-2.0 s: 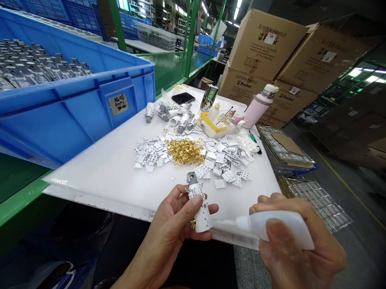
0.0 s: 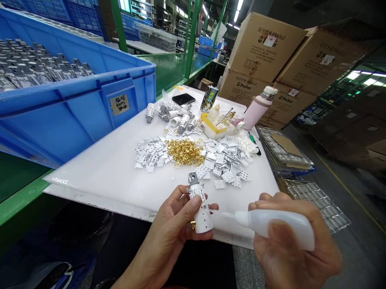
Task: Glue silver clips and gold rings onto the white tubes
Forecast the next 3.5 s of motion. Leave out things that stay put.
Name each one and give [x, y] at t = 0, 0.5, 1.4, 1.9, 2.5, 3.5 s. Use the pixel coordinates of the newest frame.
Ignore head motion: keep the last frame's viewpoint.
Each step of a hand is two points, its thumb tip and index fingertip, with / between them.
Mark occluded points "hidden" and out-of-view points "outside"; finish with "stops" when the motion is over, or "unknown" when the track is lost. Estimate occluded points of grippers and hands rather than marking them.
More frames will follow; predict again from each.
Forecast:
white tube with grey tip: [200, 206] [198, 208] [198, 210] [198, 209] [198, 207] [169, 216]
translucent white glue bottle: [274, 226] [288, 237] [298, 245] [284, 243] [289, 250] [269, 184]
left hand: [204, 194]/[203, 193] [192, 199]/[207, 188] [191, 199]/[206, 189] [191, 198]/[205, 189] [192, 198]/[206, 188] [161, 199]/[184, 180]
right hand: [271, 214]/[264, 209] [285, 226]/[270, 220] [294, 232]/[277, 226] [276, 232]/[265, 223] [280, 239]/[269, 229] [258, 185]/[268, 177]

